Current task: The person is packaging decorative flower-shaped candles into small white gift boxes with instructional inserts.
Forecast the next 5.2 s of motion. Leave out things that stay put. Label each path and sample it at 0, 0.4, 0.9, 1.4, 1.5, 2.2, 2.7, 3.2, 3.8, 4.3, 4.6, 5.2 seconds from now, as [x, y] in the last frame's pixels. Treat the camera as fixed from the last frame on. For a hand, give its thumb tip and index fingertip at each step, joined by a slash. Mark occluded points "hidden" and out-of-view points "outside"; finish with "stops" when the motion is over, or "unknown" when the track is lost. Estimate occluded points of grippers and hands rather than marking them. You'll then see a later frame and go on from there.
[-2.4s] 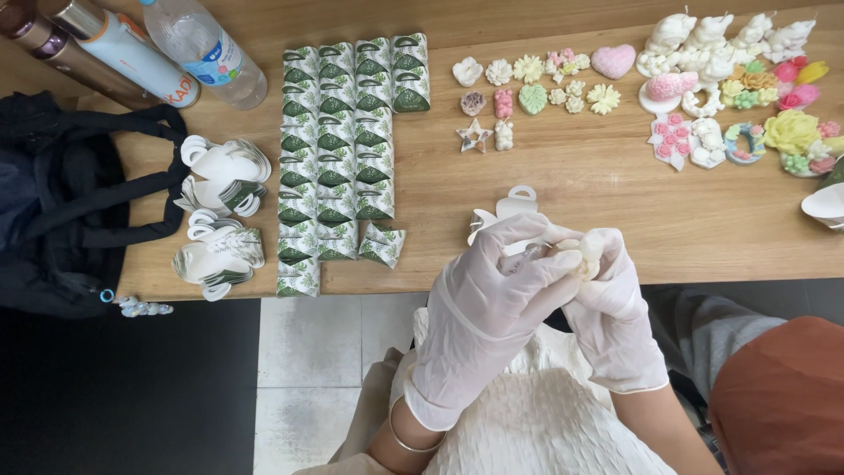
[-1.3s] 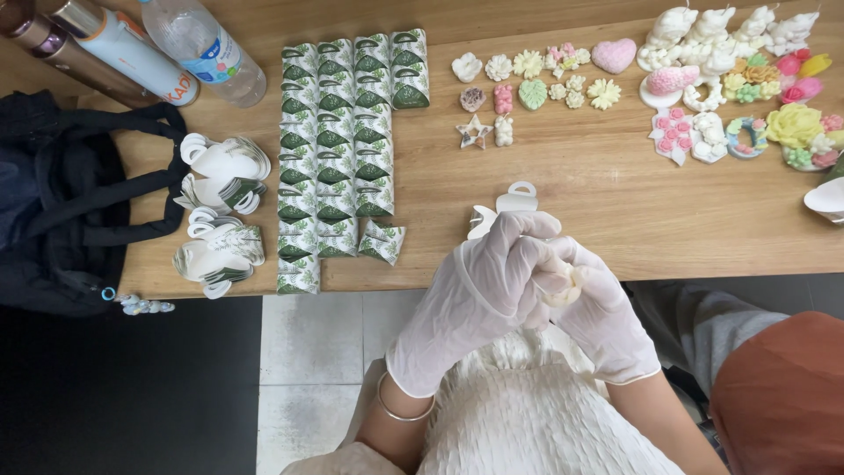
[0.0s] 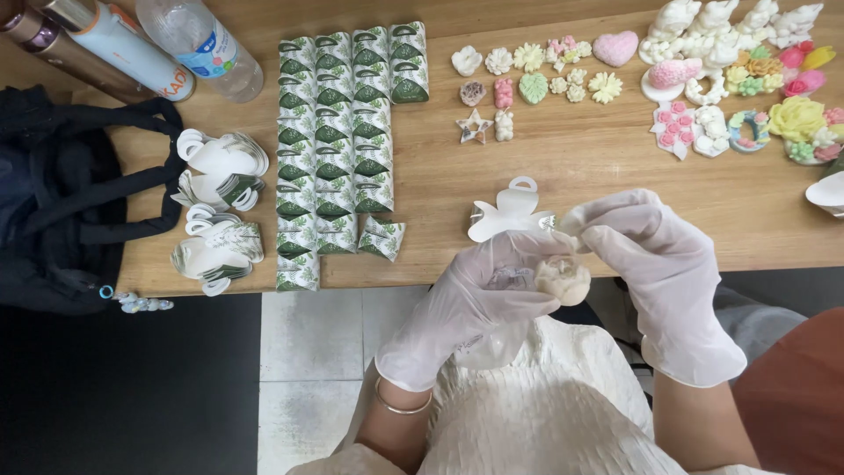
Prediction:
cream round flower-shaped candle: [562, 280] [551, 284] [539, 267] [546, 253] [542, 251] [543, 242] [550, 234] [564, 229] [566, 246] [564, 249] [563, 259] [562, 244]
small translucent printed plastic bag: [498, 310] [490, 315] [499, 308] [507, 308] [506, 303] [510, 262] [508, 246] [502, 292] [505, 310] [503, 321] [499, 342] [509, 337]
left hand: [555, 304]/[564, 251] [546, 297]/[555, 254] [556, 307]/[557, 254] [570, 298]/[565, 222] [569, 293]/[561, 217] [566, 279]/[544, 202] [560, 270]/[540, 202] [541, 251]/[534, 210] [560, 277]/[548, 219] [553, 272]/[555, 219] [542, 259]/[557, 219] [545, 259]/[547, 206]
right hand: [591, 238]/[591, 237] [558, 288]/[547, 263] [546, 265]/[563, 252] [656, 193]/[638, 183] [646, 198]/[615, 179] [582, 245]/[539, 205] [575, 242]/[553, 210] [595, 240]/[594, 218] [559, 270]/[587, 219] [556, 273]/[589, 218] [550, 277]/[574, 213] [571, 276]/[587, 220]

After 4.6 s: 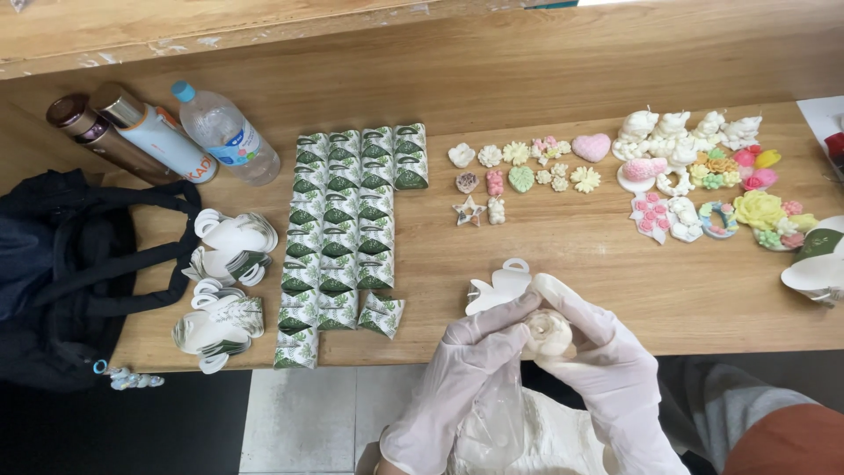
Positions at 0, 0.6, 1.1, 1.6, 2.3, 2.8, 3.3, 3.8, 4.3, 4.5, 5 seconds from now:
cream round flower-shaped candle: [547, 334] [545, 321] [543, 322] [540, 317] [566, 251] [525, 218] [527, 216] [520, 210] stops
small translucent printed plastic bag: [492, 413] [501, 408] [507, 410] [503, 386] [493, 363] [489, 364] [486, 365] [514, 288] [518, 282] [524, 306] [530, 312]
left hand: [526, 331]/[538, 297] [530, 333]/[529, 285] [536, 351]/[528, 295] [525, 331]/[529, 294] [500, 327]/[493, 303] [472, 347]/[468, 333] [468, 328]/[464, 308] [486, 252]/[463, 220] [496, 291]/[485, 261] [500, 299]/[498, 275] [485, 287]/[480, 267]
right hand: [536, 351]/[554, 292] [556, 351]/[566, 299] [535, 347]/[550, 287] [537, 351]/[553, 294] [553, 262]/[564, 233] [519, 227]/[531, 207] [524, 227]/[540, 202] [563, 259]/[529, 244] [565, 270]/[563, 258] [550, 277]/[559, 240] [562, 256]/[563, 257]

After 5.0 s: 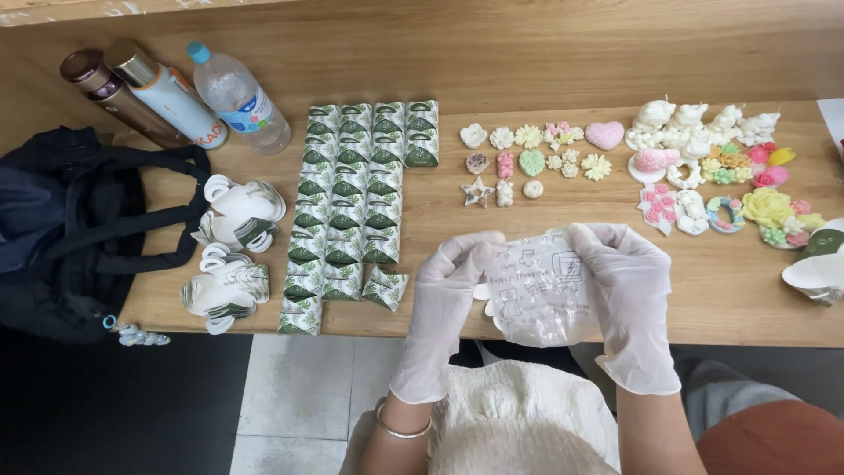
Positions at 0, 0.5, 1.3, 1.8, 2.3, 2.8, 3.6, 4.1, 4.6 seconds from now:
small translucent printed plastic bag: [541, 288] [502, 245] [521, 303] [516, 331] [512, 325] [524, 299] [519, 316] [531, 305] hidden
left hand: [496, 260]/[492, 240] [486, 260]/[444, 204] [519, 306]/[524, 285] [509, 317]/[520, 301] [491, 301]/[502, 300] [499, 298]/[496, 249] unknown
right hand: [577, 232]/[578, 234] [574, 273]/[592, 225] [564, 277]/[566, 250] [541, 316]/[540, 283] [567, 280]/[566, 270] [555, 270]/[553, 247] [548, 304]/[547, 294] unknown

